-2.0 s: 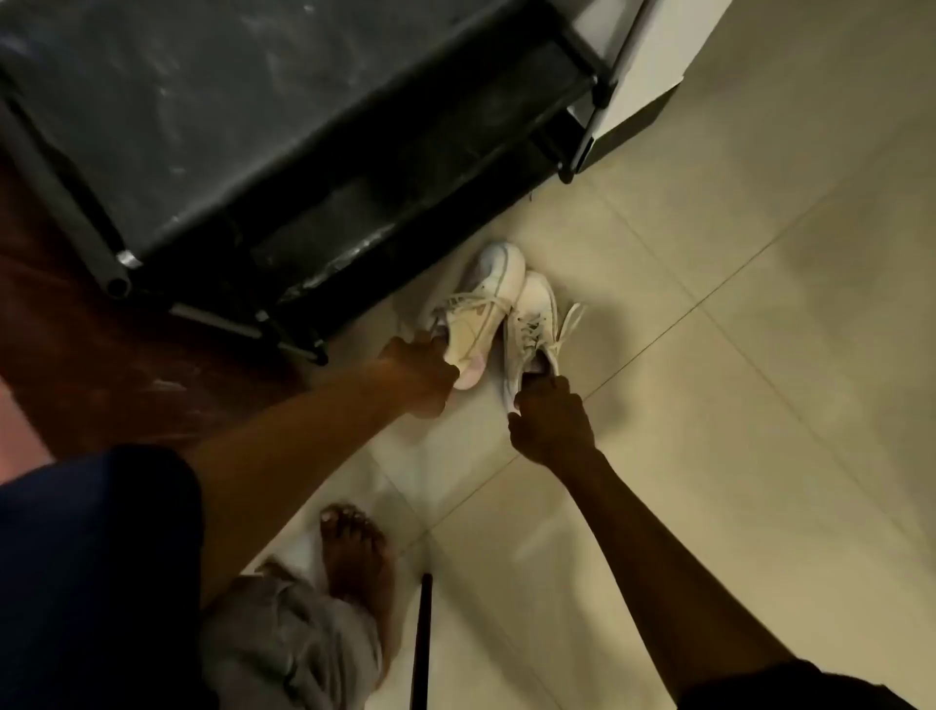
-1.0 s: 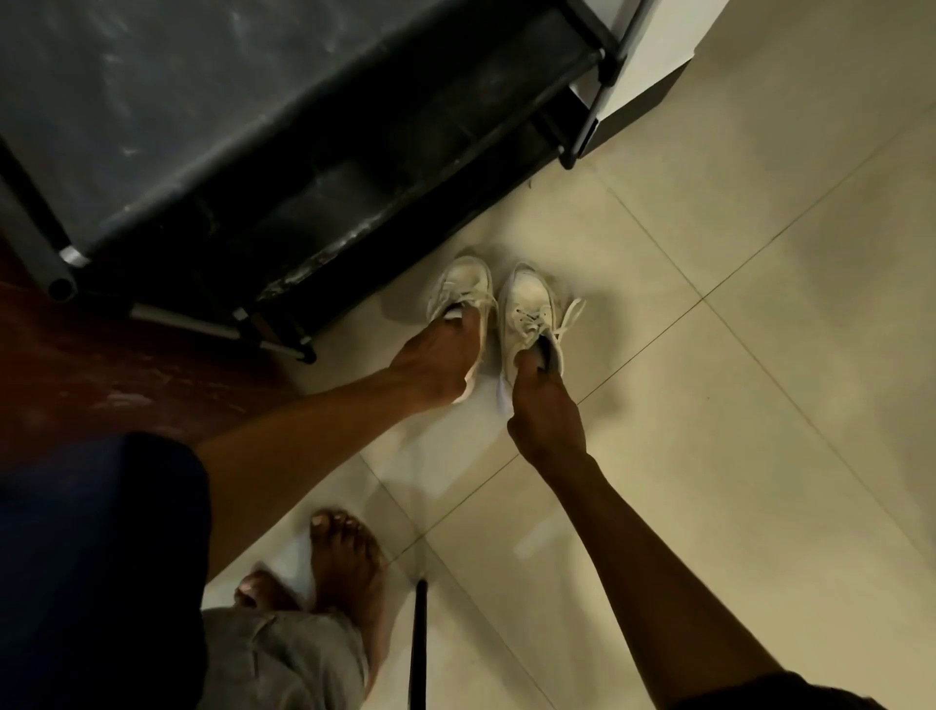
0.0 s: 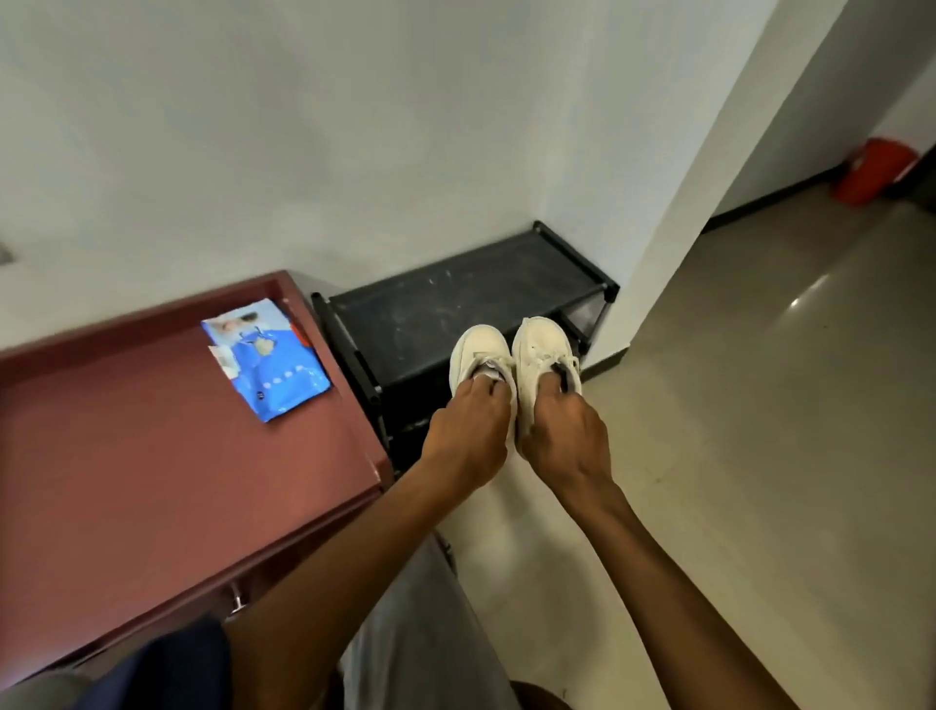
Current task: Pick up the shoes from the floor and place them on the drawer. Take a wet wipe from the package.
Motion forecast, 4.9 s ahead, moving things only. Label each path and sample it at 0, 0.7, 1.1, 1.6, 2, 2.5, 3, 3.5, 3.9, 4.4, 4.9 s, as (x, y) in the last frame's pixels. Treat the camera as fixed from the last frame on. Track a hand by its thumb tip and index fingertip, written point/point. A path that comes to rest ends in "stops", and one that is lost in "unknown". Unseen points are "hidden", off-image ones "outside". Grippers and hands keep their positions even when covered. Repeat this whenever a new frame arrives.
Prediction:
cream sneaker: (483, 375) outside outside (19, 536) (15, 525) outside outside outside stops
cream sneaker: (546, 372) (143, 413) (109, 493) (108, 482) (137, 478) (129, 498) (95, 538) (112, 519) (99, 529) (95, 502) (82, 512)
left hand: (493, 425)/(500, 387) (55, 531)/(51, 494) (82, 637)/(55, 588) (103, 612)/(20, 589) (91, 570)/(22, 556) (16, 536)/outside (9, 480)/outside (70, 410)/(64, 415) outside (117, 578)/(50, 519) (71, 559)/(10, 520)
right hand: (530, 409)/(548, 381) (179, 490)/(171, 418) (130, 570)/(122, 495) (102, 515)/(124, 489) (145, 475)/(138, 421) (131, 465)/(150, 460) (110, 490)/(134, 497) (129, 470)/(152, 476) (119, 475)/(144, 481) (78, 493)/(108, 481) (187, 459)/(207, 462)

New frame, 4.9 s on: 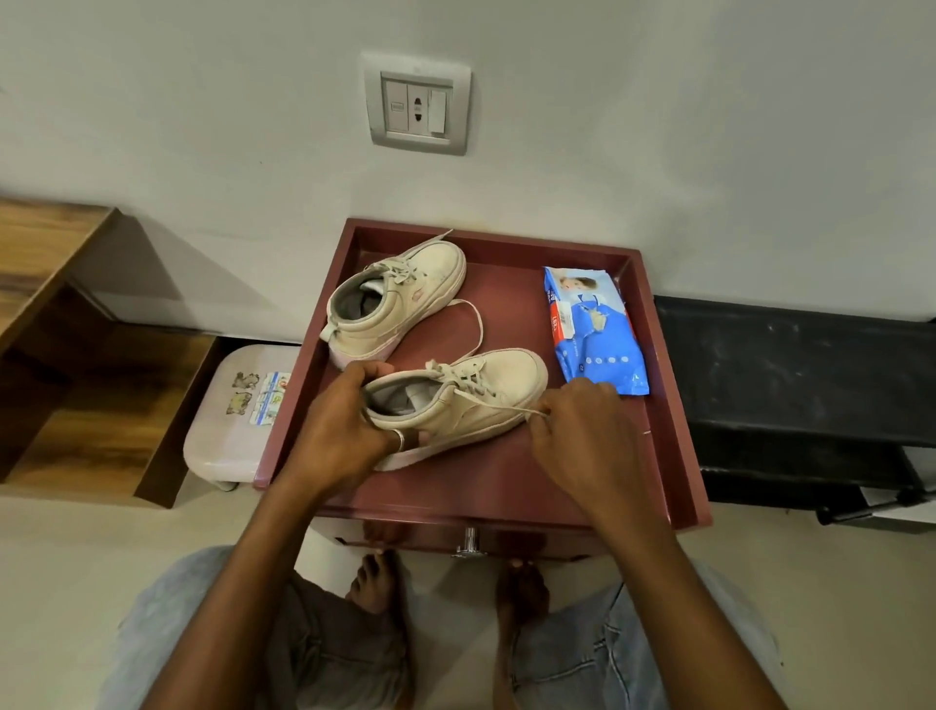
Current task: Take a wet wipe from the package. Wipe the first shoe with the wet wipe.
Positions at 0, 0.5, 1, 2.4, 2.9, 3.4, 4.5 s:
cream sneaker: (446, 405) (441, 407) (454, 379) (450, 376) (447, 382) (435, 383) (437, 380)
white wet wipe: hidden hidden hidden (612, 306) (512, 284) (438, 342) (445, 332)
left hand: (425, 442)/(400, 381) (418, 418)/(395, 356) (435, 354)/(399, 317) (417, 342)/(394, 323) (396, 333)/(392, 328) (371, 324)/(398, 334) (384, 330)/(410, 343)
right hand: (538, 408)/(546, 419) (498, 321)/(480, 285) (612, 312)/(606, 308) (622, 302)/(620, 288) (536, 288)/(525, 264) (458, 347)/(440, 332) (466, 360)/(447, 324)

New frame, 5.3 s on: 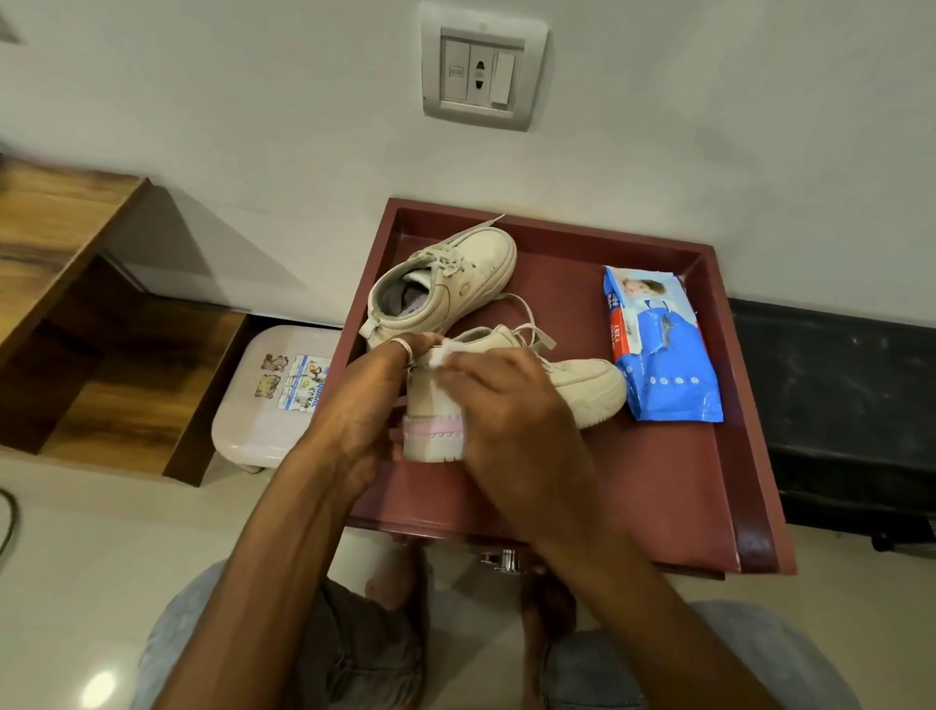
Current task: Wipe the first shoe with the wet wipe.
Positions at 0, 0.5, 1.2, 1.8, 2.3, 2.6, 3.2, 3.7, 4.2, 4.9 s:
cream sneaker: (505, 384) (504, 383) (485, 393) (487, 398) (487, 397) (493, 397) stops
white wet wipe: (445, 356) (445, 356) (484, 346) (518, 350) (524, 381) (509, 382) (514, 384) (567, 405) (526, 404) (560, 371)
left hand: (437, 341)/(459, 354) (439, 339)/(463, 346) (438, 341)/(465, 356) (438, 338)/(462, 340) (469, 336)/(457, 335) (467, 339)/(456, 337) (468, 339)/(460, 332) (469, 345)/(459, 326) (471, 351)/(458, 333) (478, 360)/(465, 335)
right hand: (476, 394)/(449, 365) (471, 394)/(449, 362) (513, 384)/(486, 345) (541, 372)/(522, 332) (538, 386)/(517, 365) (524, 386)/(500, 366) (531, 395)/(506, 372) (587, 408)/(558, 384) (532, 400)/(516, 384) (569, 382)/(546, 371)

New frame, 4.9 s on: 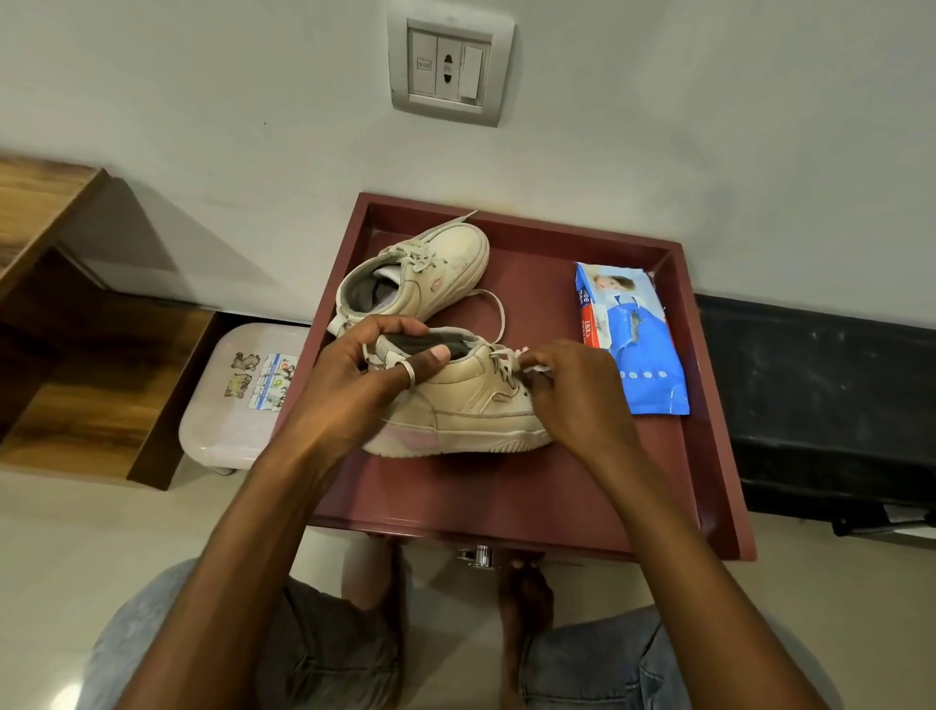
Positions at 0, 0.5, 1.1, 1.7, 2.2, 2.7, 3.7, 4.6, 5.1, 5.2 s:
cream sneaker: (465, 395) (468, 401) (468, 401) (471, 402) (472, 403) (469, 404) (465, 397) (482, 380) (469, 371) (461, 380)
white wet wipe: (529, 366) (564, 382) (551, 374) (573, 378) (571, 374) (537, 359) (509, 413) (386, 418) (434, 383) (499, 377)
left hand: (444, 355)/(432, 330) (449, 366)/(437, 336) (447, 372)/(441, 338) (451, 374)/(444, 343) (452, 376)/(445, 344) (451, 380)/(445, 347) (444, 354)/(434, 330) (418, 314)/(440, 322) (406, 315)/(429, 322) (405, 313)/(428, 320)
right hand: (538, 377)/(516, 366) (568, 385)/(544, 379) (554, 381)/(536, 374) (576, 380)/(568, 366) (579, 377)/(566, 361) (543, 369)/(528, 358) (520, 403)/(506, 398) (397, 424)/(382, 397) (466, 414)/(438, 385) (520, 392)/(494, 365)

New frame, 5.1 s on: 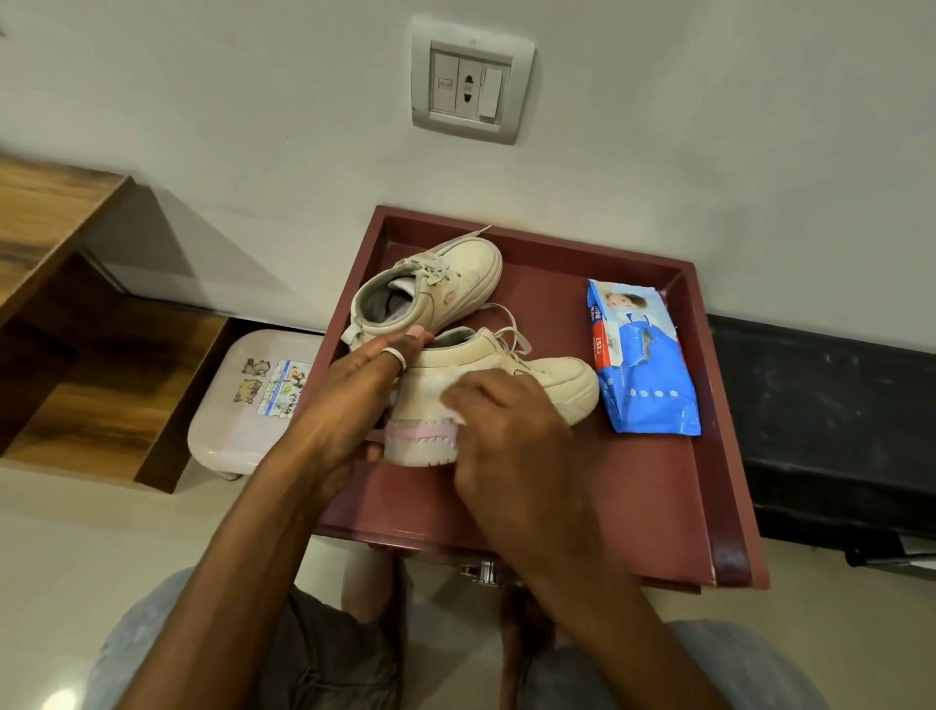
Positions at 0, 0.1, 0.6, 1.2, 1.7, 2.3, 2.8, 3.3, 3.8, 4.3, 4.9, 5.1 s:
cream sneaker: (483, 384) (474, 393) (478, 390) (480, 387) (475, 389) (475, 399) (470, 401) stops
white wet wipe: (448, 395) (512, 391) (475, 395) (487, 395) (486, 392) (573, 393) (531, 413) (583, 396) (585, 383) (582, 395) (581, 379) (568, 407)
left hand: (422, 327)/(444, 334) (421, 324)/(443, 332) (418, 325)/(446, 338) (416, 316)/(444, 335) (455, 346)/(433, 336) (450, 360)/(430, 339) (444, 369)/(428, 341) (443, 369)/(427, 342) (447, 375)/(429, 346) (451, 378)/(429, 344) stops
right hand: (478, 427)/(451, 397) (532, 406)/(508, 378) (491, 422)/(466, 399) (502, 407)/(477, 384) (508, 418)/(477, 390) (591, 398)/(571, 375) (550, 423)/(521, 402) (595, 398)/(573, 381) (610, 389)/(584, 368) (603, 398)/(583, 376) (602, 389)/(579, 365) (587, 417)/(567, 381)

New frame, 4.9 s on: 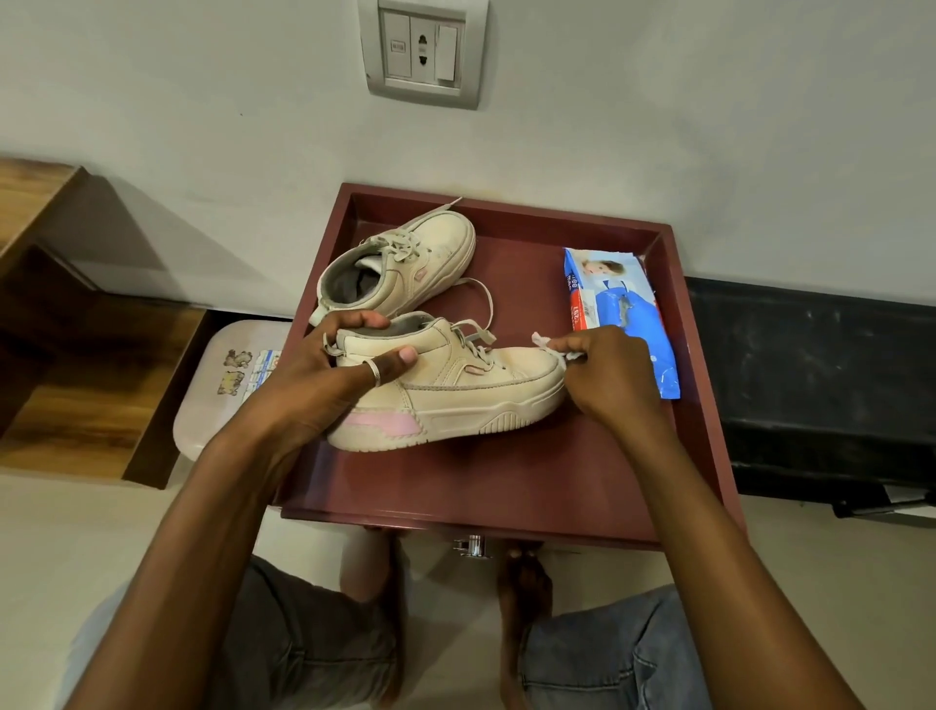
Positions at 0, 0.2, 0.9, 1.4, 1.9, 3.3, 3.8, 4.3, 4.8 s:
cream sneaker: (443, 382) (438, 381) (448, 367) (448, 366) (447, 362) (441, 363) (435, 368) stops
white wet wipe: (556, 350) (542, 378) (391, 372) (388, 395) (366, 407) (435, 392) (530, 369) (510, 374) (523, 371)
left hand: (421, 361)/(395, 326) (420, 355)/(394, 324) (365, 297)/(404, 322) (378, 311)/(403, 317) (380, 308)/(400, 330) (379, 295)/(397, 317) (409, 321)/(401, 309) (433, 389)/(412, 322) (427, 383)/(404, 328)
right hand: (577, 358)/(554, 335) (561, 387)/(540, 353) (420, 414)/(387, 376) (437, 422)/(396, 387) (400, 461)/(358, 419) (469, 415)/(443, 408) (549, 389)/(526, 371) (519, 380)/(506, 361) (529, 381)/(518, 360)

